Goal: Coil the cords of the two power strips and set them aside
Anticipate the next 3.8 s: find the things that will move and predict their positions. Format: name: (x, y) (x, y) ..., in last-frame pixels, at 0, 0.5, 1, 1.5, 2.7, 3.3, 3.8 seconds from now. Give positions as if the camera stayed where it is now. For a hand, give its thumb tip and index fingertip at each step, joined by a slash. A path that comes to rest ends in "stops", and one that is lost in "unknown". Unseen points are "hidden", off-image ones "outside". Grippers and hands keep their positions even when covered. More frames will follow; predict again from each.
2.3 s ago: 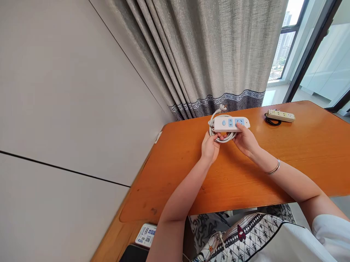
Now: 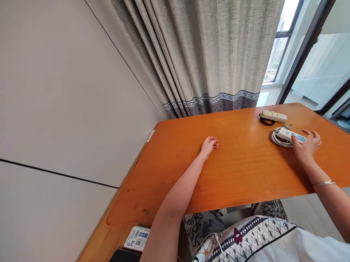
left hand: (217, 140)/(215, 139) (207, 135)/(207, 141) (210, 137)/(211, 144) (216, 145)/(214, 153) (212, 146)/(212, 154) (213, 144)/(214, 152) (212, 143)/(213, 151)
right hand: (291, 136)/(299, 130) (228, 148)/(226, 144) (227, 155)/(227, 155) (227, 157)/(226, 157) (229, 160)/(226, 160) (229, 158)/(227, 158) (230, 156)/(228, 156)

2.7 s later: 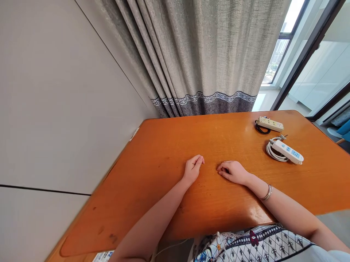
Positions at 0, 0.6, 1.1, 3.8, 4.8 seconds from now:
white power strip with blue sockets: (288, 152) (288, 152) (288, 152) (281, 152) (275, 155)
left hand: (202, 157)/(202, 165) (203, 155)/(204, 163) (203, 153)/(203, 162) (214, 162)/(213, 169) (178, 145)/(173, 142)
right hand: (220, 173)/(217, 173) (221, 170)/(219, 170) (221, 169)/(219, 167) (274, 154)/(278, 149) (274, 147)/(272, 145)

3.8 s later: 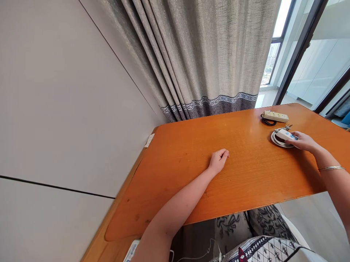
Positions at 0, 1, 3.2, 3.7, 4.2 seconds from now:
white power strip with blue sockets: (289, 137) (284, 132) (312, 140) (306, 128) (308, 127)
left hand: (228, 151)/(228, 158) (195, 137)/(189, 136) (188, 149)/(186, 140) (184, 144)/(179, 155) (179, 139)/(179, 137)
right hand: (282, 140)/(286, 136) (282, 129)/(280, 129) (317, 146)/(306, 137) (306, 126)/(303, 123) (270, 119)/(271, 110)

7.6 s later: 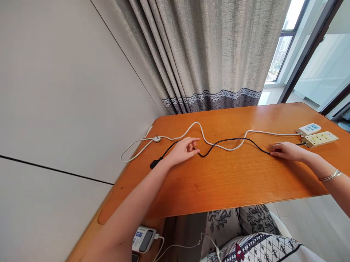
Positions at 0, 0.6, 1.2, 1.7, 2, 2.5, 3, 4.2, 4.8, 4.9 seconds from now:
white power strip with blue sockets: (309, 130) (309, 130) (308, 131) (254, 140) (249, 140) (228, 137) (212, 146) hidden (233, 144) (228, 141)
cream power strip with black cord: (320, 139) (320, 139) (324, 140) (270, 149) (256, 152) (238, 153) (216, 164) (236, 149) (238, 155) (232, 151)
left hand: (200, 150)/(200, 140) (221, 157)/(222, 144) (213, 139)/(209, 140) (224, 122)/(223, 113) (239, 148)/(240, 143) (225, 141)/(222, 144) (193, 132)/(198, 142) unknown
right hand: (270, 153)/(275, 155) (225, 156)/(219, 137) (224, 134)/(228, 139) outside/(211, 6) (193, 23)/(219, 19) (275, 7)/(286, 10) (292, 86)/(289, 97) (214, 149)/(210, 145) (226, 105)/(224, 112) (225, 115)/(224, 116)

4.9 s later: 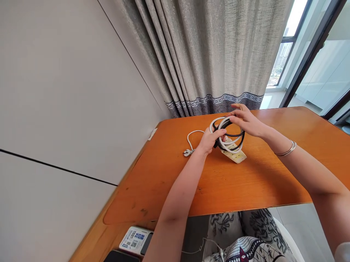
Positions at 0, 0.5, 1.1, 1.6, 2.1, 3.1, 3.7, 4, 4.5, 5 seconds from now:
white power strip with blue sockets: (230, 144) hidden hidden hidden hidden (231, 154) (223, 154) (214, 149) (213, 148) (194, 149)
cream power strip with black cord: (235, 154) (236, 153) (237, 155) (239, 158) (242, 160) (229, 164) (212, 159) (205, 150) (201, 149) (187, 151)
left hand: (228, 130)/(224, 134) (227, 132)/(221, 134) (230, 134)/(228, 132) (227, 134)/(229, 132) (236, 137)/(227, 137) (212, 117)/(212, 114) (200, 118)/(207, 127) (212, 140)/(207, 129) (190, 136)/(186, 134) (193, 131)/(188, 138)
right hand: (228, 119)/(227, 119) (230, 125)/(230, 122) (225, 123)/(233, 107) (226, 126)/(229, 119) (227, 121)/(228, 126) (222, 147)/(208, 140) (211, 133)/(212, 133) (212, 130)/(210, 132) (210, 131)/(210, 134) (190, 132)/(189, 137)

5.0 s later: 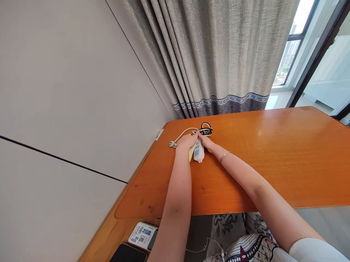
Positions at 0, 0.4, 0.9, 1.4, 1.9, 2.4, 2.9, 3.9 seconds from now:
white power strip with blue sockets: (199, 150) (196, 153) (182, 148) (174, 148) stops
cream power strip with black cord: (191, 151) (180, 152) (167, 154) (165, 149) (165, 149) (165, 149) (165, 149) (162, 153)
left hand: (197, 132)/(193, 139) (204, 148)/(191, 131) (186, 137)/(174, 132) (199, 129)/(195, 122) (227, 144)/(228, 144) (226, 145)/(228, 146) (228, 150)/(230, 150) (180, 136)/(164, 127)
right hand: (194, 133)/(194, 138) (199, 143)/(204, 145) (212, 161)/(211, 161) (235, 149)/(234, 148) (243, 141)/(243, 142) (240, 149)/(237, 149) (239, 152)/(236, 151) (240, 153)/(237, 152)

